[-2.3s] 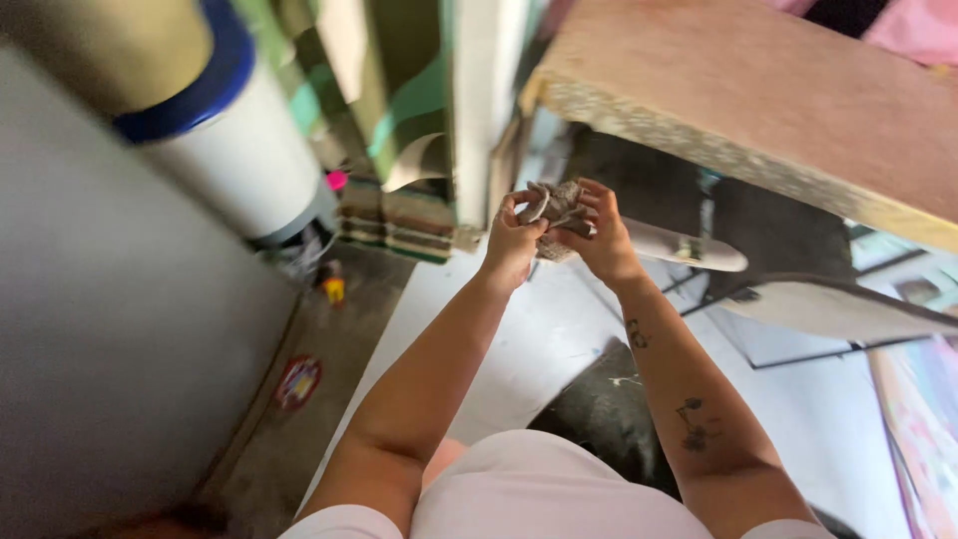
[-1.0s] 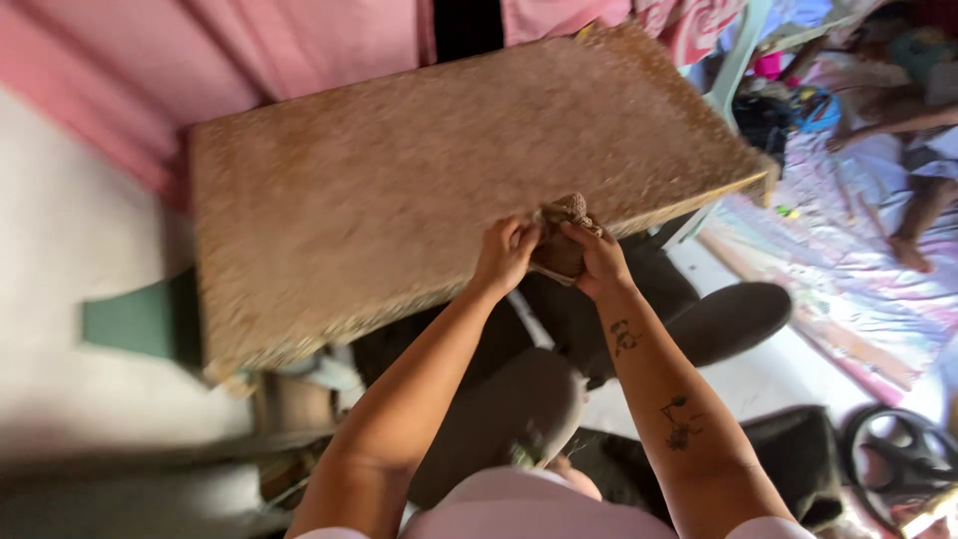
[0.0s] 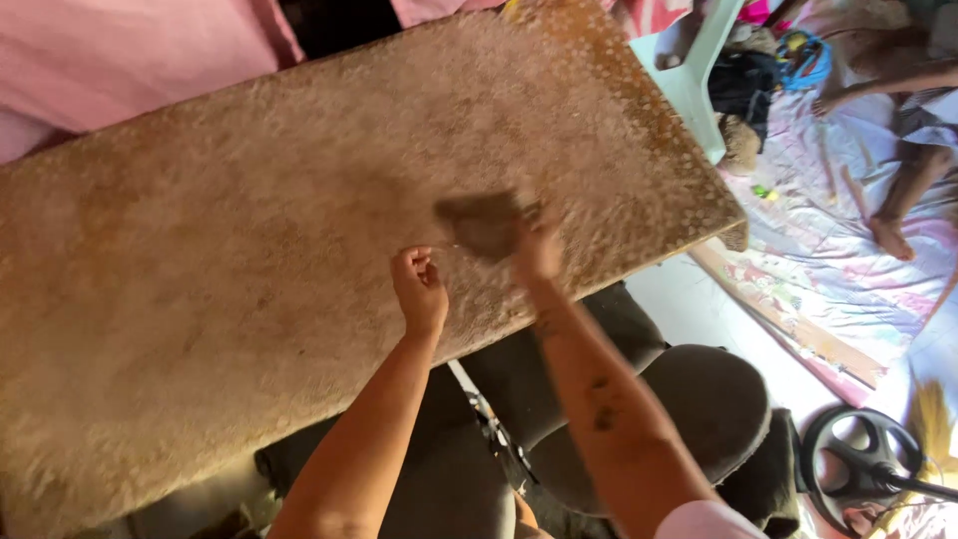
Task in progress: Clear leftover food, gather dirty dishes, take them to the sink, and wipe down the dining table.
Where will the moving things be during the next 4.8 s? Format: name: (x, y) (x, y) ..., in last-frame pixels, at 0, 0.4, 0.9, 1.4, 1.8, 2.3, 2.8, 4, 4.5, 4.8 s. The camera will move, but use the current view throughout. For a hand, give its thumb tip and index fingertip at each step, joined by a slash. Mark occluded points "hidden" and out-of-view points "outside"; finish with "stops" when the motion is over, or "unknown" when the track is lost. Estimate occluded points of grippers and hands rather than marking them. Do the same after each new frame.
beige knitted cleaning cloth: (482, 223) (579, 246) (536, 217) (396, 254) (636, 196) (434, 198) (668, 130) (533, 69) (580, 64) (494, 142)
left hand: (433, 266)/(427, 255) (405, 289)/(401, 269) (388, 288)/(380, 268) (393, 302)/(383, 279) (429, 258)/(426, 240) (443, 229)/(442, 209) (480, 175)/(476, 158) (534, 166)/(526, 145) (541, 180)/(536, 169) (502, 176)/(508, 170)
right hand: (533, 219)/(548, 209) (547, 259)/(537, 247) (556, 216)/(562, 219) (433, 247)/(425, 235) (622, 177)/(621, 174) (450, 203)/(452, 191) (638, 128)/(672, 95) (533, 77)/(524, 67) (564, 70)/(566, 51) (519, 122)/(513, 109)

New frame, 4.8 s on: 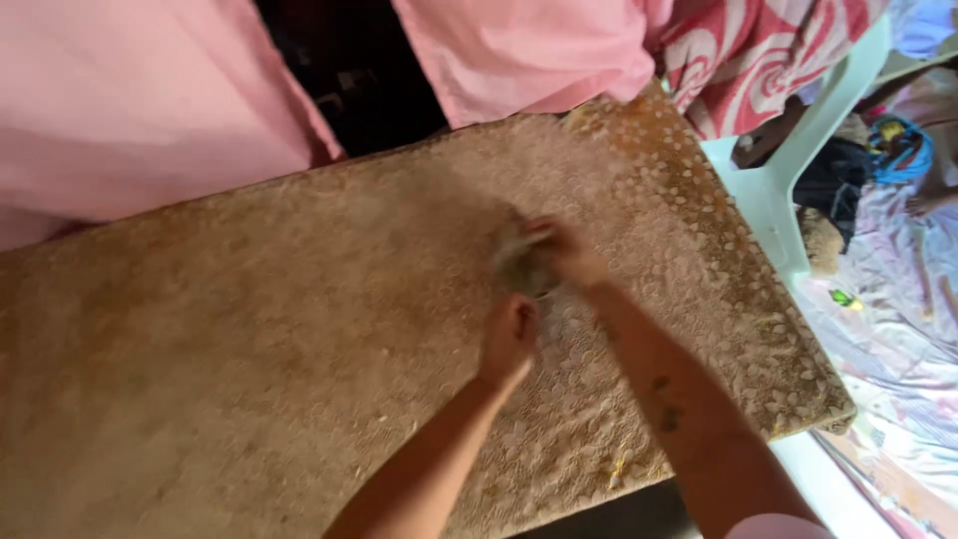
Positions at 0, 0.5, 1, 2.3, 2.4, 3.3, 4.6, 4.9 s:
beige knitted cleaning cloth: (524, 260) (482, 279) (594, 298) (428, 422) (497, 419) (415, 326) outside (134, 502)
left hand: (526, 319)/(534, 314) (340, 394)/(345, 390) (272, 471)/(265, 473) (238, 501)/(228, 503) (228, 510)/(219, 509) outside outside outside
right hand: (554, 243)/(549, 225) (473, 309)/(477, 276) (587, 308)/(600, 291) (432, 436)/(429, 406) (489, 425)/(492, 395) (405, 338)/(414, 324) outside (156, 514)/(126, 526)

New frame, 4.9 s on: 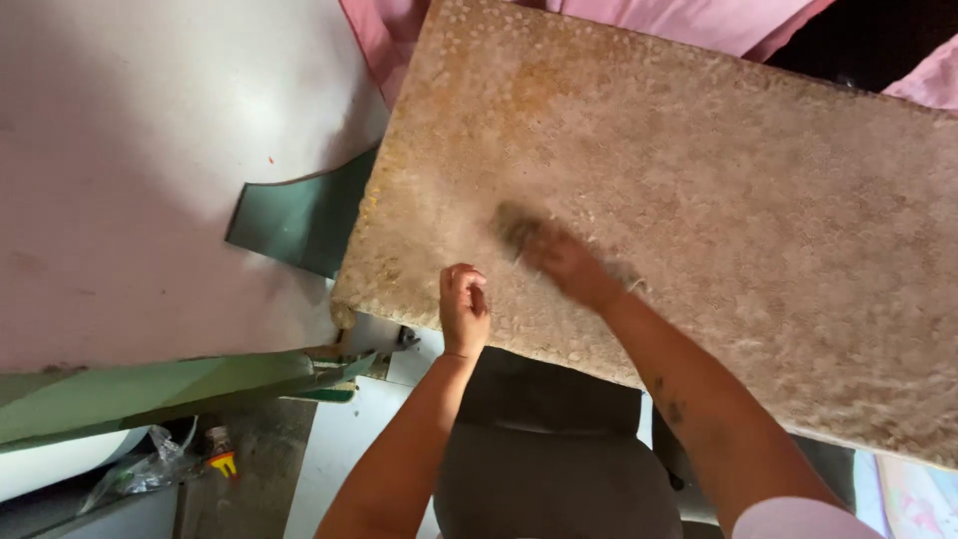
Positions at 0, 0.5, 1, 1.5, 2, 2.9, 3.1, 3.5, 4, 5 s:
beige knitted cleaning cloth: (533, 240) (734, 264) (690, 205) (829, 175) (506, 91) (668, 91) (571, 132) (747, 189) (607, 216) (850, 223)
left hand: (473, 288)/(479, 280) (493, 245)/(499, 235) (533, 218)/(536, 209) (543, 215)/(531, 195) (544, 212)/(531, 191) (555, 212)/(534, 184) (552, 212)/(530, 183) (539, 222)/(529, 193) (592, 277)/(588, 248) (662, 305)/(678, 281)
right hand: (542, 257)/(519, 252) (725, 275)/(732, 262) (740, 207)/(741, 205) (798, 180)/(840, 171) (504, 90)/(498, 55) (659, 100)/(663, 78) (590, 147)/(577, 131) (760, 182)/(755, 163) (619, 224)/(617, 198) (827, 212)/(871, 196)

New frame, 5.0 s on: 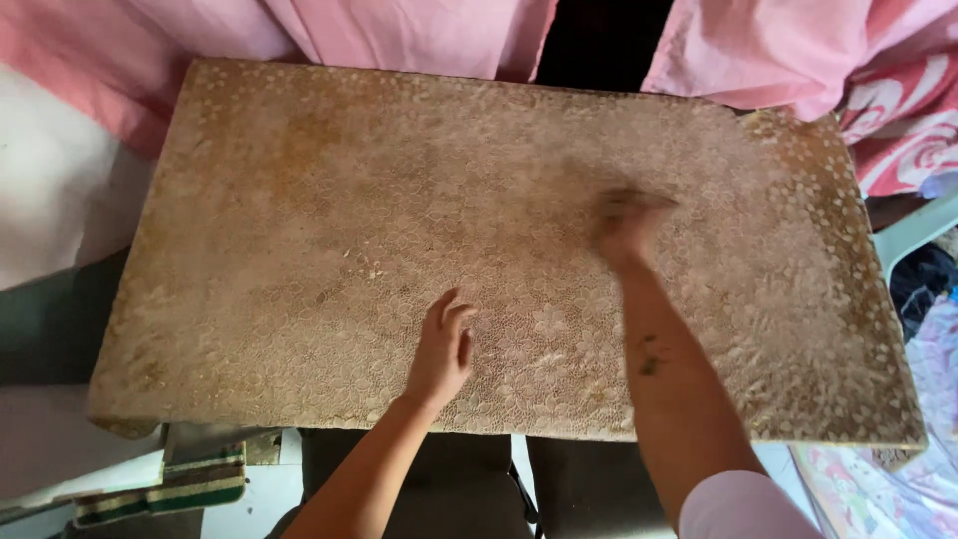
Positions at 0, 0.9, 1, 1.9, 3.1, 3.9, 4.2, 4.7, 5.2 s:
beige knitted cleaning cloth: (626, 214) (465, 245) (409, 246) (430, 213) (302, 298) (249, 300) (272, 317) (331, 269) (246, 328)
left hand: (465, 332)/(471, 305) (281, 371)/(273, 354) (255, 372)/(246, 355) (215, 340)/(202, 321) (224, 342)/(209, 327) (228, 339)/(215, 322) (224, 340)/(208, 322) stops
right hand: (603, 208)/(637, 186) (441, 266)/(452, 228) (406, 260)/(401, 225) (429, 186)/(424, 168) (309, 292)/(300, 258) (246, 311)/(230, 274) (278, 341)/(267, 318) (330, 263)/(330, 232) (238, 341)/(229, 327)

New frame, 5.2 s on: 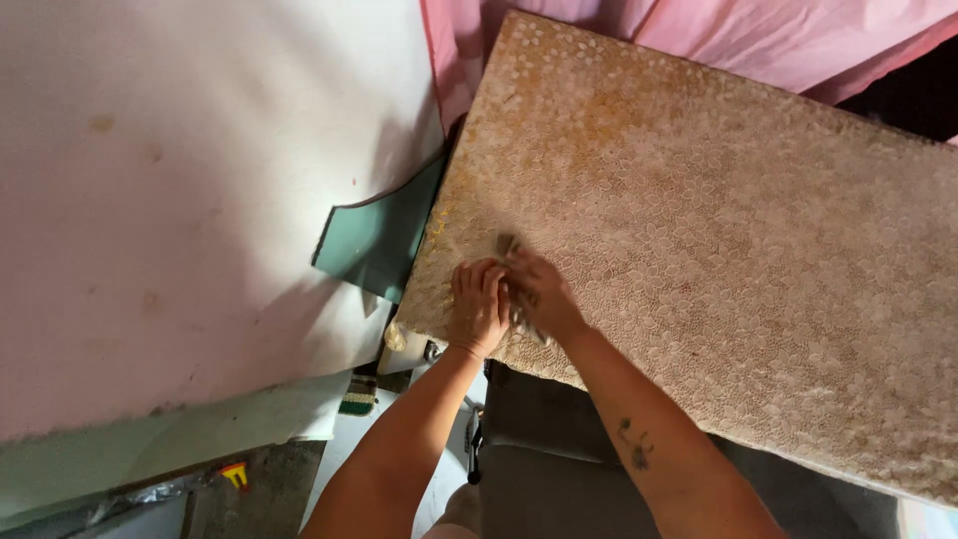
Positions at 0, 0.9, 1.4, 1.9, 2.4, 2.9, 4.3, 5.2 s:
beige knitted cleaning cloth: (516, 281) (526, 254) (491, 323) (322, 472) outside outside outside outside
left hand: (506, 289)/(502, 269) (490, 327)/(484, 310) (447, 363)/(435, 353) (263, 534)/(281, 499) outside outside outside outside
right hand: (507, 292)/(500, 277) (519, 257)/(509, 252) (486, 317)/(475, 302) (303, 454)/(274, 467) outside outside outside outside

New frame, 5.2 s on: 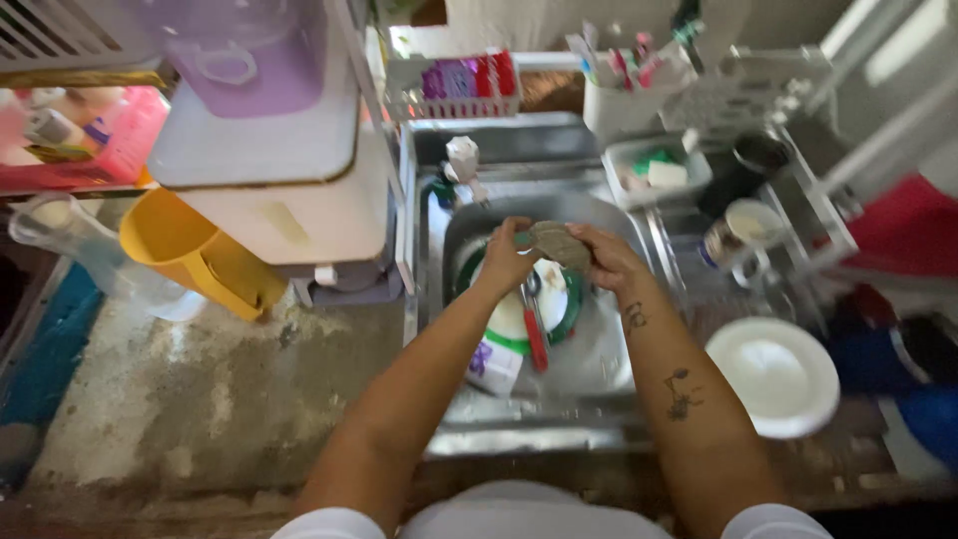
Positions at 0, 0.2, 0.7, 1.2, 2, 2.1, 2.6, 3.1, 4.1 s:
beige knitted cleaning cloth: (557, 244) (533, 187) (500, 168) (516, 172) stops
white cup with purple SKY lettering: (493, 365) (493, 365) (493, 365) (493, 365) (493, 365) (493, 365) (495, 328) (498, 242) (505, 268)
slim metal utensil: hidden hidden (450, 312) hidden hidden hidden (488, 302) (519, 200) (528, 213)
left hand: (540, 256)/(528, 223) (489, 204)/(481, 178) (470, 166)/(473, 144) (476, 168)/(473, 146) (478, 288)/(478, 283) (479, 277)/(479, 272) (484, 247)/(483, 239) (502, 250)/(481, 243) (517, 278)/(511, 255)
right hand: (576, 223)/(562, 225) (542, 174)/(552, 172) (503, 175)/(512, 160) (495, 208)/(494, 204) (515, 312)/(513, 290) (494, 342)/(490, 326) (492, 325)/(497, 324) (497, 223)/(503, 236) (514, 269)/(504, 266)

